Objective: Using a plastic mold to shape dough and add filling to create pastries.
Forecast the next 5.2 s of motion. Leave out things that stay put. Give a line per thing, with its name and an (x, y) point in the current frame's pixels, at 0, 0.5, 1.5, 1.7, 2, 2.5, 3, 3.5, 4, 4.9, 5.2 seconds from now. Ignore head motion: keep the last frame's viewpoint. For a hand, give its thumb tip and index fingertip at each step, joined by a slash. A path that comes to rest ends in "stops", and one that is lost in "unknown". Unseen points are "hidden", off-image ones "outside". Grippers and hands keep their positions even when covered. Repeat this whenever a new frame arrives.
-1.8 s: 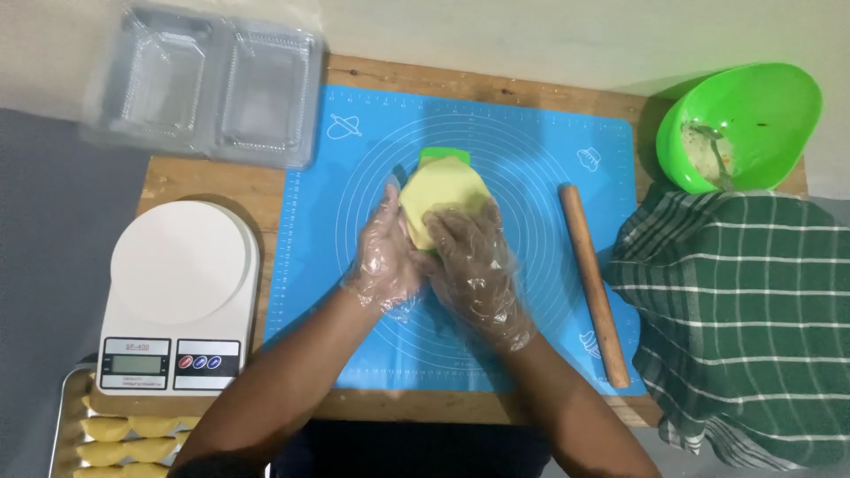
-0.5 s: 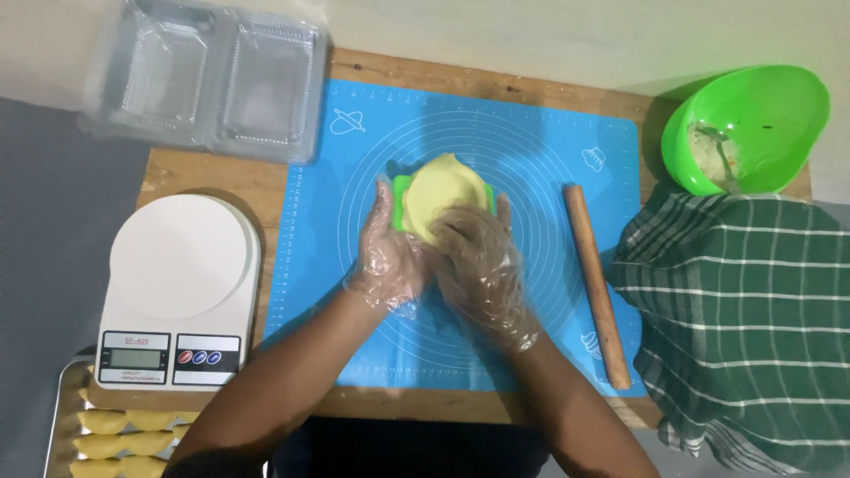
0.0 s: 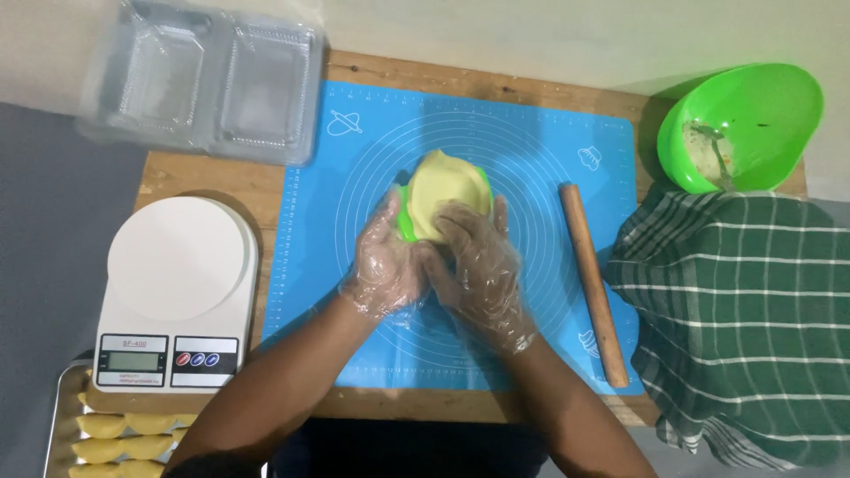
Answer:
round yellow dough sheet: (448, 198) (443, 199) (433, 202) (438, 201) (438, 202) (439, 203) (431, 203) (432, 208) (429, 206) (441, 215) (447, 216)
left hand: (400, 185)/(438, 187) (400, 182)/(431, 172) (377, 169)/(416, 169) (381, 178)/(426, 182) (387, 171)/(440, 172) (399, 180)/(442, 179) (377, 174)/(430, 169) (367, 157)/(440, 160) (366, 171)/(426, 156) (381, 158)/(441, 165) (371, 167)/(438, 159)
right hand: (418, 246)/(434, 218) (417, 250)/(431, 217) (413, 260)/(421, 225) (411, 248)/(417, 219) (426, 248)/(419, 218) (411, 249)/(418, 207) (411, 250)/(419, 229) (405, 260)/(421, 229) (419, 246)/(418, 231) (400, 267)/(426, 213) (409, 264)/(429, 207)

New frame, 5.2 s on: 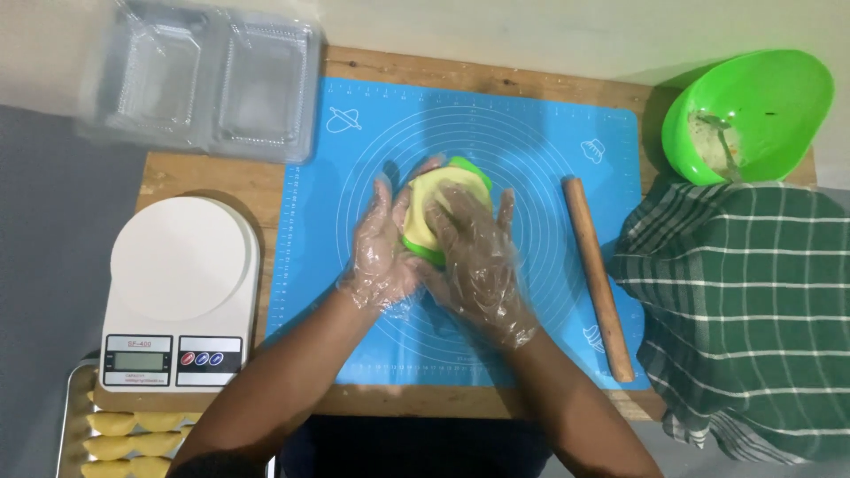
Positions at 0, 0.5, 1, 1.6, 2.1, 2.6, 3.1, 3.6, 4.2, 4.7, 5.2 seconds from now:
green plastic pastry mold: (446, 211) (441, 216) (446, 217) (434, 210) (436, 207) (439, 206) (441, 209) (443, 207) (438, 204) (427, 199) (438, 206)
round yellow dough sheet: (448, 211) (443, 215) (448, 217) (437, 212) (440, 210) (441, 202) (448, 206) (449, 206) (441, 201) (429, 199) (439, 206)
left hand: (370, 163)/(438, 154) (384, 170)/(438, 160) (400, 167)/(443, 164) (372, 176)/(433, 182) (382, 166)/(427, 160) (365, 165)/(424, 146) (382, 169)/(430, 148) (377, 163)/(434, 151) (368, 160)/(427, 152) (376, 171)/(422, 167) (404, 163)/(450, 176)
right hand: (410, 260)/(429, 202) (410, 273)/(423, 218) (404, 269)/(432, 212) (400, 262)/(408, 229) (413, 249)/(416, 236) (421, 247)/(427, 223) (405, 254)/(434, 217) (409, 250)/(434, 207) (408, 253)/(418, 221) (417, 251)/(423, 222) (399, 260)/(414, 206)

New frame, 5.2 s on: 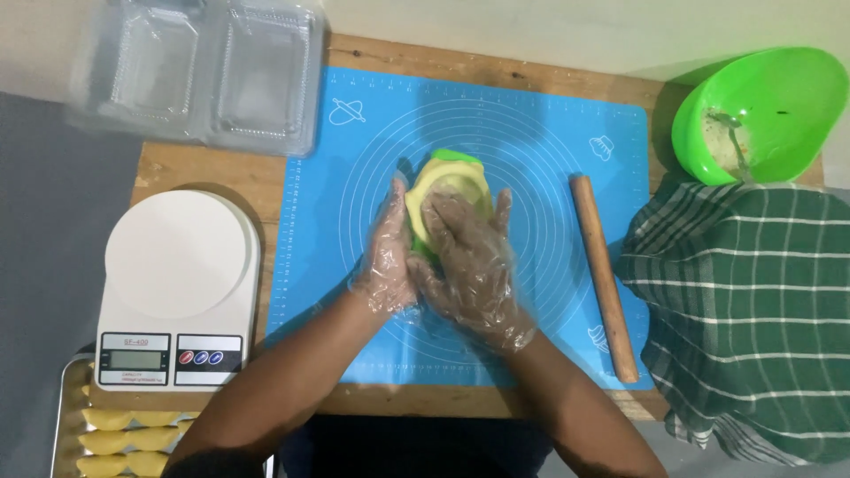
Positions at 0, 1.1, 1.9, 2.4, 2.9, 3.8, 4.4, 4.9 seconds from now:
green plastic pastry mold: (446, 203) (429, 200) (430, 204) (422, 196) (419, 199) (442, 212) (440, 208) (437, 207)
round yellow dough sheet: (448, 203) (432, 200) (433, 204) (426, 196) (424, 199) (445, 212) (443, 208) (439, 207)
left hand: (414, 158)/(459, 172) (388, 168)/(433, 171) (376, 164)/(428, 152) (375, 169)/(422, 154) (376, 166)/(430, 157) (394, 177)/(445, 179) (399, 171)/(466, 178) (390, 168)/(449, 169)
right hand: (405, 258)/(422, 203) (418, 252)/(427, 211) (439, 237)/(449, 187) (461, 243)/(444, 204) (438, 257)/(416, 219) (444, 242)/(440, 182) (412, 271)/(414, 201) (439, 264)/(434, 194)

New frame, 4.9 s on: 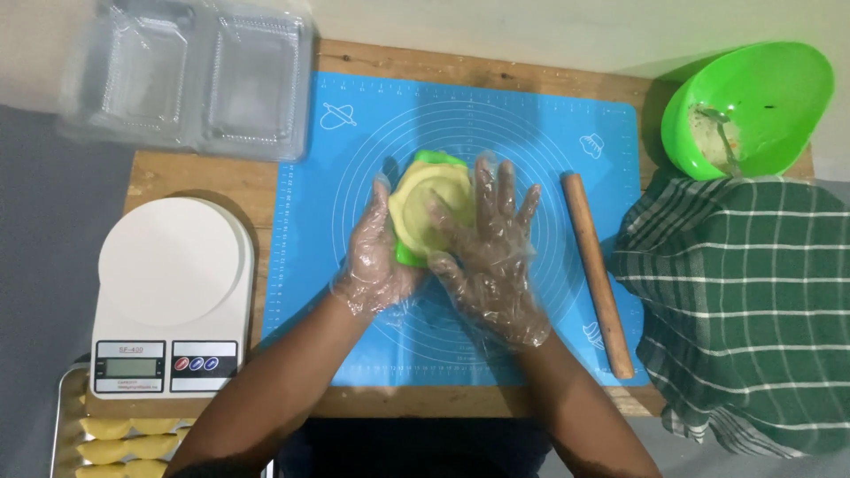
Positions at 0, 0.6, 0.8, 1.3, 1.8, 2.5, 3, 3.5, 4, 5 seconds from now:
green plastic pastry mold: (429, 208) (426, 210) (425, 208) (417, 201) (417, 203) (417, 212) (427, 215) (425, 217) (410, 215) (421, 221)
round yellow dough sheet: (432, 208) (430, 210) (427, 208) (418, 203) (418, 202) (420, 210) (429, 214) (427, 215) (413, 211) (419, 215)
metal spoon: (725, 141) (725, 141) (725, 141) (725, 141) (725, 141) (725, 141) (725, 141) (725, 141) (725, 141) (776, 127)
left hand: (381, 171)/(441, 171) (379, 168)/(442, 163) (380, 163)/(434, 162) (358, 166)/(417, 155) (370, 158)/(423, 153) (382, 170)/(414, 156) (388, 168)/(435, 151) (386, 171)/(428, 156) (365, 166)/(414, 152) (373, 180)/(441, 157)
right hand: (432, 265)/(426, 196) (448, 255)/(435, 197) (454, 236)/(440, 188) (427, 266)/(418, 229) (456, 245)/(462, 210) (404, 271)/(407, 232) (417, 254)/(427, 195) (433, 256)/(428, 192) (429, 267)/(421, 220) (767, 128)/(780, 113)

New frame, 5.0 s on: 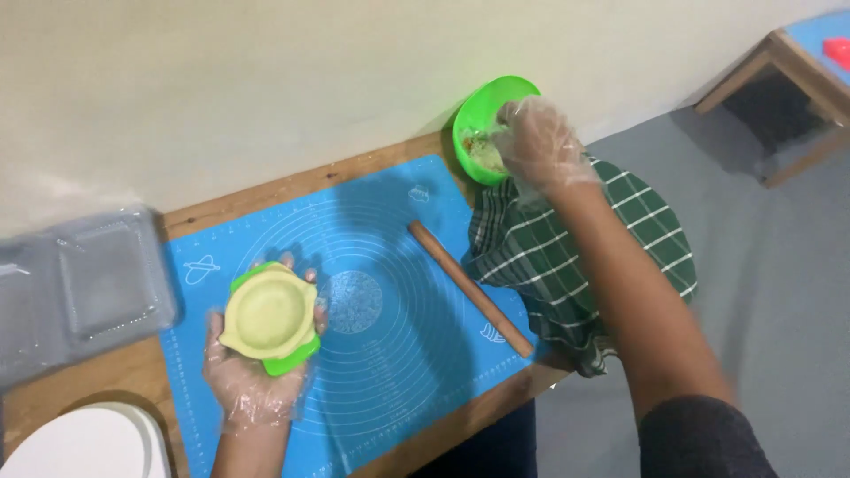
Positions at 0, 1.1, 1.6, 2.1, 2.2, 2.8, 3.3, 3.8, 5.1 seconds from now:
green plastic pastry mold: (274, 317) (315, 312) (346, 309) (335, 315) (344, 308) (334, 312) (328, 316) (336, 310) (401, 242)
round yellow dough sheet: (270, 313) (310, 309) (342, 305) (331, 313) (341, 306) (330, 312) (324, 316) (332, 308) (400, 238)
metal spoon: (497, 131) hidden hidden (532, 107) (522, 128) (540, 106) (529, 115) (517, 124) (532, 122)
left hand: (213, 307)/(267, 263) (274, 299)/(301, 260) (309, 293)/(335, 263) (304, 292)/(320, 267) (312, 293)/(331, 264) (301, 307)/(332, 270) (294, 323)/(324, 275) (303, 305)/(326, 269) (357, 217)/(403, 197)
right hand: (497, 133)/(502, 120) (517, 127)/(521, 131) (461, 138)/(497, 139) (482, 144)/(530, 123) (488, 151)/(522, 147) (482, 128)/(528, 115) (488, 105)/(514, 122) (483, 134)/(503, 142) (480, 142)/(517, 126)

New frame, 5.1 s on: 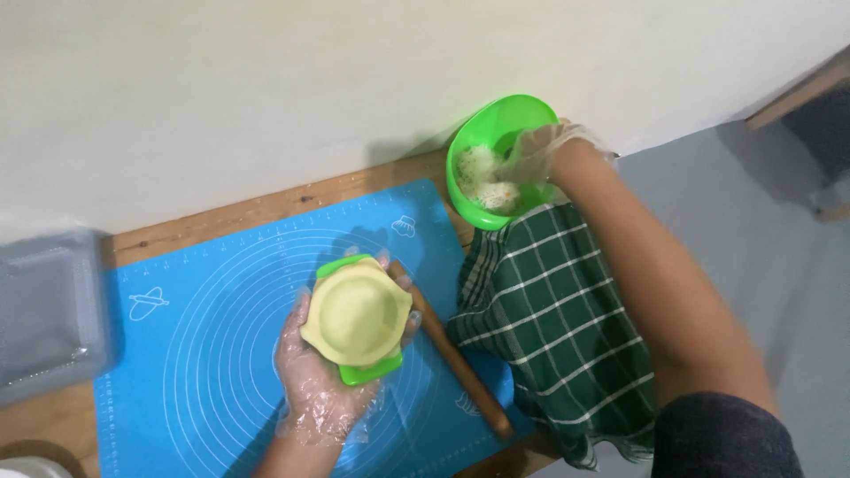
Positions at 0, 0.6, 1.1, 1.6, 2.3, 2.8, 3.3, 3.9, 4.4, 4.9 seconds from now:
green plastic pastry mold: (359, 319) (360, 298) (413, 234) (433, 199) (432, 216) (425, 218) (383, 268) (241, 345) (193, 380) (192, 383)
round yellow dough sheet: (357, 313) (359, 293) (413, 228) (433, 194) (432, 212) (424, 213) (383, 264) (239, 341) (193, 380) (189, 381)
metal spoon: (547, 158) (545, 118) (560, 83) (538, 56) (447, 180) (498, 135) (505, 161) (519, 165) stops
spoonful of shredded white filling: (478, 165) (516, 133) (527, 105) (489, 94) (434, 219) (425, 220) (379, 269) (239, 347) (190, 387) (191, 390)
left hand: (303, 289)/(369, 258) (305, 271)/(359, 239) (369, 204)/(425, 192) (385, 172)/(426, 161) (390, 184)/(430, 169) (378, 190)/(418, 172) (333, 237)/(379, 212) (171, 331)/(224, 283) (127, 360)/(178, 326) (128, 360)/(174, 328)
right hand: (481, 177)/(531, 157) (518, 118)/(559, 153) (531, 92)/(569, 119) (493, 68)/(531, 99) (464, 165)/(476, 180) (507, 145)/(492, 139) (511, 168)/(516, 168) (302, 211)/(299, 198) (253, 356)/(241, 339) (258, 366)/(260, 353)

